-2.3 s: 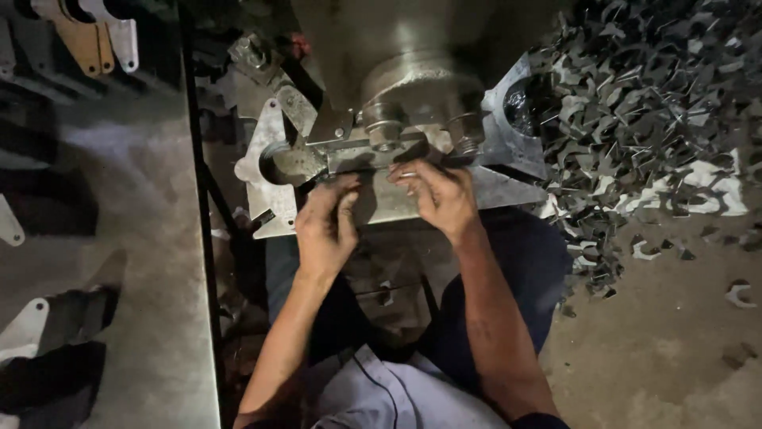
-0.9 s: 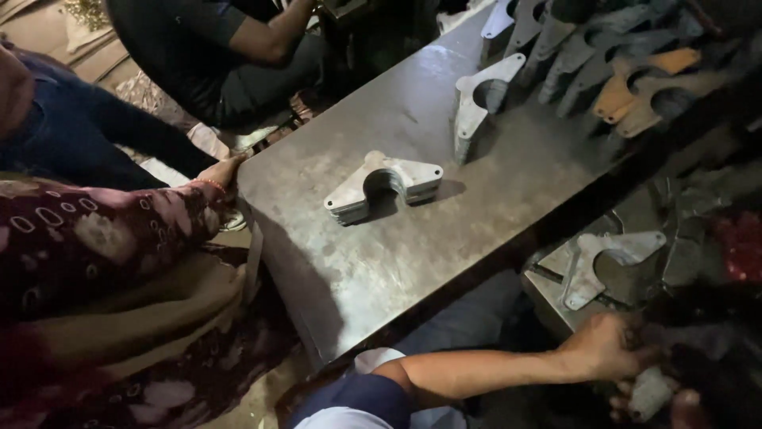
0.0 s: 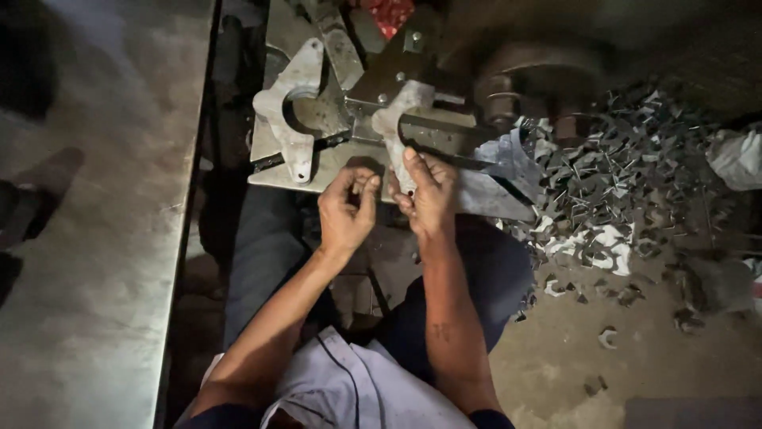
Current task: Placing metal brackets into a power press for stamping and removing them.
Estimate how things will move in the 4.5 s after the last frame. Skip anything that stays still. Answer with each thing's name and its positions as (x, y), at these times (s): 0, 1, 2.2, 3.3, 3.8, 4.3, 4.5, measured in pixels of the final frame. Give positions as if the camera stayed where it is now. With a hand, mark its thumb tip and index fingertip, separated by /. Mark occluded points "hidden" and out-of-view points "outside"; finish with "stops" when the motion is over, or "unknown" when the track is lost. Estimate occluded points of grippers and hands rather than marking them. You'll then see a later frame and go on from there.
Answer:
flat grey metal bracket: (391, 129) (411, 132) (468, 170) hidden hidden hidden hidden
flat grey metal bracket: (274, 110) (274, 110) (287, 101) (383, 141) (410, 141) (417, 169) (427, 166)
left hand: (375, 176)/(369, 174) (369, 140)/(386, 120) (275, 118)/(251, 121) (377, 144)/(367, 152) (379, 149)/(388, 125) (382, 176)/(392, 158) (352, 176)/(357, 157)
right hand: (410, 149)/(398, 168) (454, 150)/(430, 138) (468, 147)/(490, 136) (406, 172)/(397, 180) (454, 160)/(433, 149) (442, 179)/(431, 167) (453, 190)/(441, 169)

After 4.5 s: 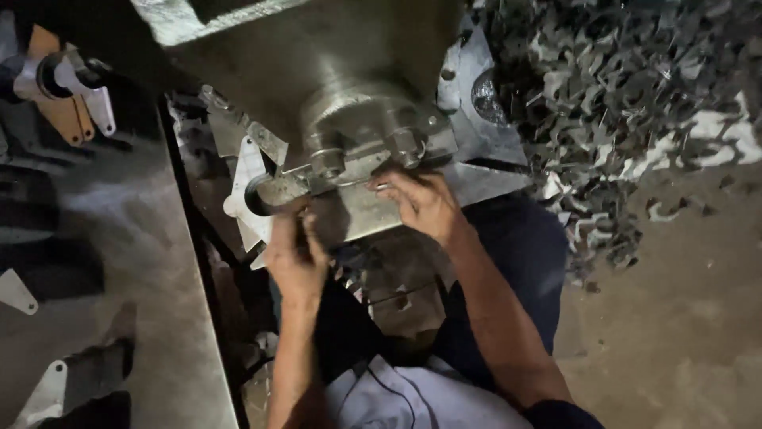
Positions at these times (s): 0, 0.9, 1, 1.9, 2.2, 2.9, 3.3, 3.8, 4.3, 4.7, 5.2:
flat grey metal bracket: (363, 182) (427, 150) (628, 70) hidden hidden hidden hidden hidden hidden hidden hidden
flat grey metal bracket: (239, 203) (233, 193) (234, 199) (301, 215) (307, 188) (302, 187) (333, 171) (354, 197) (346, 192) (381, 154) hidden
flat grey metal bracket: hidden hidden hidden (217, 223) (217, 223) (217, 223) (217, 223) (217, 223) (228, 206) (245, 203) (317, 180)
left hand: (305, 219)/(301, 202) (236, 210)/(220, 217) (231, 214)/(219, 230) (306, 217)/(306, 231) (303, 212)/(301, 215) (314, 222)/(303, 215) (314, 193)/(310, 172) (324, 217)/(325, 202) (226, 216)/(198, 231) (237, 221)/(227, 232) (301, 164)/(311, 191)
right hand: (397, 191)/(374, 180) (445, 165)/(442, 147) (602, 120)/(575, 102) (335, 232)/(328, 251) (331, 199)/(333, 223) (333, 187)/(327, 215) (379, 168)/(359, 163) (375, 193)/(357, 190) (379, 188)/(365, 177) (410, 167)/(415, 165) (354, 197)/(341, 211)

